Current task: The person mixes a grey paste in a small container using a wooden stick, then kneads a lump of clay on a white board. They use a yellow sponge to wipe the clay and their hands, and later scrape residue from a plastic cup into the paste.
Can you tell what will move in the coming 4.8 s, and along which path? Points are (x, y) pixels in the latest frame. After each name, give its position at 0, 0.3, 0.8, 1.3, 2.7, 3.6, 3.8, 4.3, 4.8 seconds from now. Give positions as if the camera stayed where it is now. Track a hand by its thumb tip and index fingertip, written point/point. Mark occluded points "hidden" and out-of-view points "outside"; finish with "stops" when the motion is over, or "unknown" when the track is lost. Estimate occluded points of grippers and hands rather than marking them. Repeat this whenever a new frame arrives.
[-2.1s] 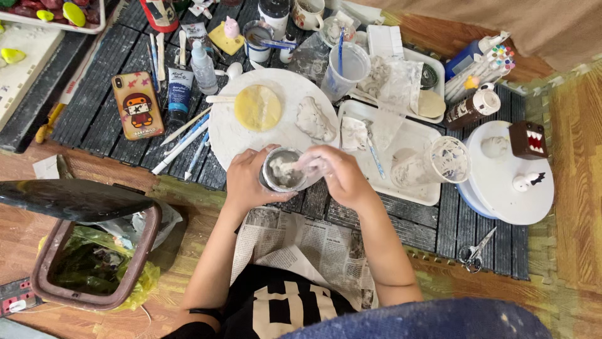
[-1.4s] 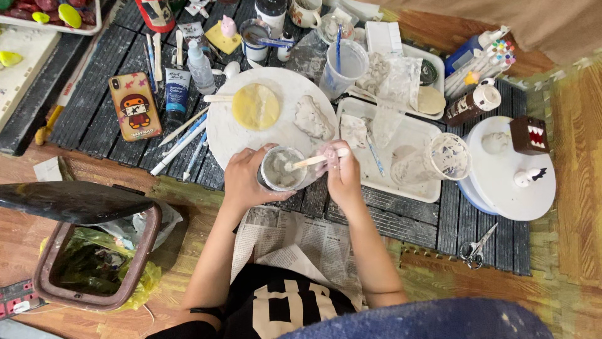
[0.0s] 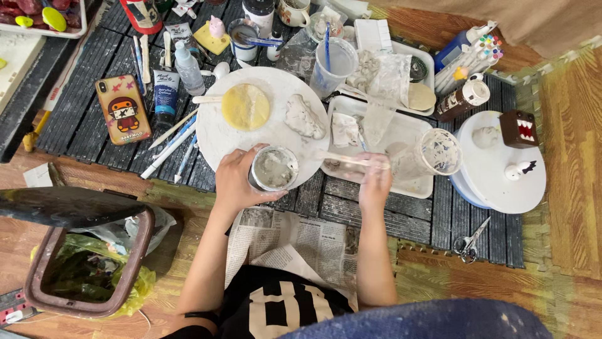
wooden mixing stick: (348, 160) (330, 163) (334, 183) (323, 169) (327, 174) (297, 180) (307, 167) (287, 173) (291, 176)
right hand: (378, 162)/(368, 161) (365, 168)/(352, 167) (370, 184)/(353, 187) (355, 186)/(339, 181) (370, 182)/(353, 181) (297, 181)/(297, 181) (317, 161)/(314, 165) (291, 176)/(288, 179) (304, 171)/(293, 175)

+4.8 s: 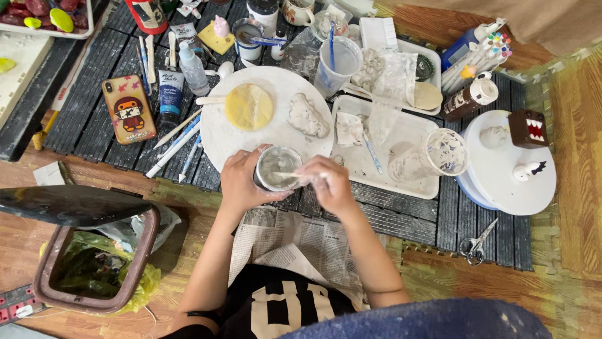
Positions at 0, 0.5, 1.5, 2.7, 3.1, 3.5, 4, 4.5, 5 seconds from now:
wooden mixing stick: (296, 175) (306, 164) (298, 167) (357, 171) (331, 169) (336, 173) (309, 175) (307, 176) (318, 172)
right hand: (309, 170)/(298, 173) (316, 162)/(306, 166) (321, 166)/(310, 170) (403, 175)/(382, 173) (362, 166)/(346, 165) (363, 177)/(355, 171) (324, 156)/(315, 165) (324, 194)/(319, 193) (341, 186)/(337, 177)

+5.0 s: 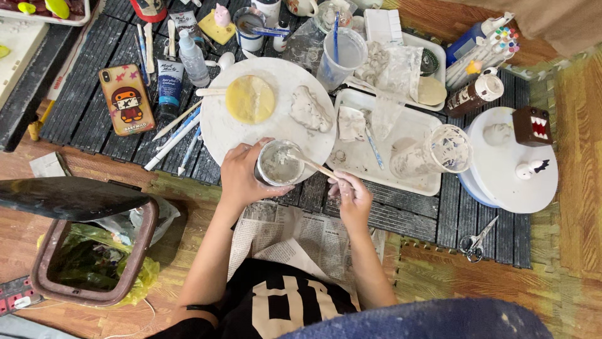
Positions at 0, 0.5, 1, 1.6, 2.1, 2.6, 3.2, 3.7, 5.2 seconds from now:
wooden mixing stick: (318, 168) (308, 173) (305, 168) (308, 172) (300, 168) (298, 168) (306, 164) (310, 165) (299, 165)
right hand: (342, 181)/(338, 173) (325, 174)/(324, 173) (318, 178)/(322, 171) (323, 174)/(330, 171) (320, 165)/(319, 164) (316, 177)/(317, 173) (323, 172)/(319, 171) (320, 166)/(314, 164) (312, 164)/(306, 166)

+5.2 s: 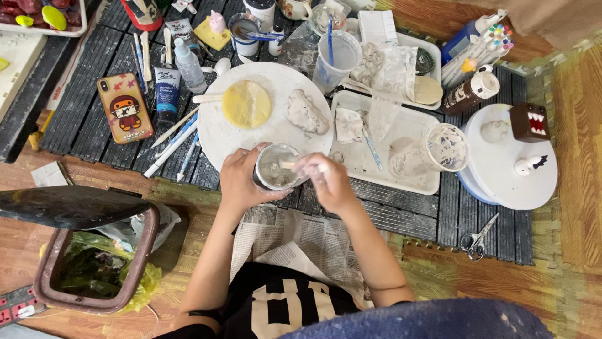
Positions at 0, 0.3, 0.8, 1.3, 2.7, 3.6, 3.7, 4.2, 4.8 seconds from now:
small container of grey paste: (277, 168) (278, 167) (277, 167) (277, 169) (276, 167) (276, 167) (276, 168) (276, 166) (216, 147)
wooden mixing stick: (296, 167) (303, 165) (302, 164) (293, 165) (314, 156) (296, 171) (303, 171) (305, 153) (242, 115)
lump of grey clay: (306, 112) (306, 112) (306, 112) (306, 112) (306, 112) (306, 112) (306, 112) (306, 112) (296, 101)
left hand: (288, 190)/(267, 144) (288, 191)/(268, 144) (287, 191)/(267, 145) (288, 190)/(267, 145) (286, 191)/(266, 147) (286, 190)/(266, 147) (288, 191)/(267, 145) (288, 189)/(267, 146) (242, 164)/(210, 122)
right hand: (309, 165)/(303, 167) (312, 163)/(305, 168) (312, 161)/(304, 165) (316, 168)/(303, 168) (339, 149)/(328, 152) (309, 183)/(307, 183) (316, 178)/(313, 177) (320, 146)/(317, 145) (285, 109)/(293, 86)

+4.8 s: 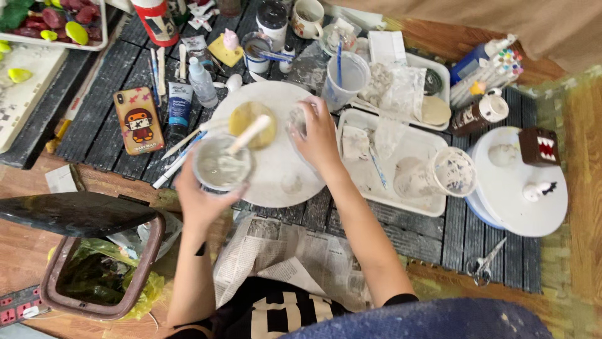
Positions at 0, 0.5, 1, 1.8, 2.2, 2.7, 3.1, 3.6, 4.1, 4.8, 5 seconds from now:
small container of grey paste: (222, 164) (181, 140) (172, 198) (173, 157) (189, 157) stops
wooden mixing stick: (248, 135) (195, 105) (176, 170) (183, 127) (198, 128) stops
lump of grey clay: (301, 121) (289, 117) (291, 121) (294, 131) (307, 137) (305, 133) (312, 147) (328, 165) (342, 173) (341, 234) (344, 210)
round white board: (270, 144) (270, 144) (270, 144) (270, 144) (270, 144) (270, 144) (277, 154) (280, 170) (293, 176) stops
left hand: (247, 182)/(218, 141) (208, 154)/(163, 121) (193, 207)/(162, 183) (195, 166)/(152, 142) (208, 173)/(165, 152) (276, 206)/(266, 166) (260, 207)/(269, 176) (284, 234)/(279, 195) (316, 195)/(303, 161) (355, 241)/(341, 224) (334, 233)/(312, 178)
right hand: (290, 127)/(298, 106) (280, 117)/(292, 112) (282, 122)/(294, 116) (280, 134)/(292, 126) (291, 145)/(308, 121) (288, 137)/(299, 126) (307, 155)/(312, 133) (321, 169)/(339, 143) (327, 185)/(349, 164) (373, 205)/(337, 182) (391, 200)/(357, 167)

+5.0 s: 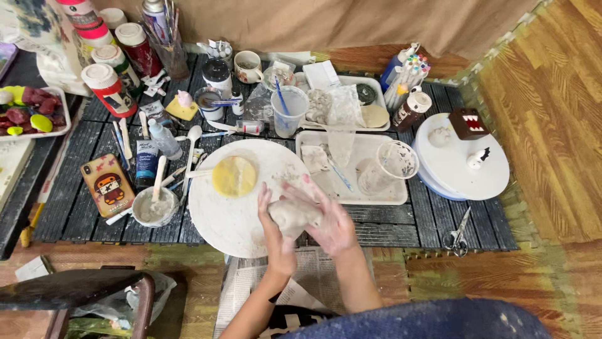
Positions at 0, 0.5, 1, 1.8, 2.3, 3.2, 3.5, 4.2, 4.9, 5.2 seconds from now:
lump of grey clay: (295, 215) (300, 231) (299, 224) (312, 222) (270, 238) (313, 222) (283, 216) (264, 244) (255, 253) (306, 221)
left hand: (293, 237)/(266, 196) (324, 260)/(277, 191) (314, 241)/(286, 203) (309, 239)/(290, 205) (266, 232)/(266, 216) (293, 229)/(288, 207) (285, 219)/(275, 194) (237, 219)/(232, 196) (215, 224)/(227, 198) (225, 219)/(234, 202)
right hand: (337, 197)/(304, 179) (328, 224)/(300, 210) (323, 208)/(290, 191) (324, 208)/(317, 207) (306, 222)/(310, 198) (335, 204)/(324, 218) (290, 219)/(281, 198) (269, 248)/(263, 229) (263, 265)/(260, 243) (292, 224)/(297, 201)

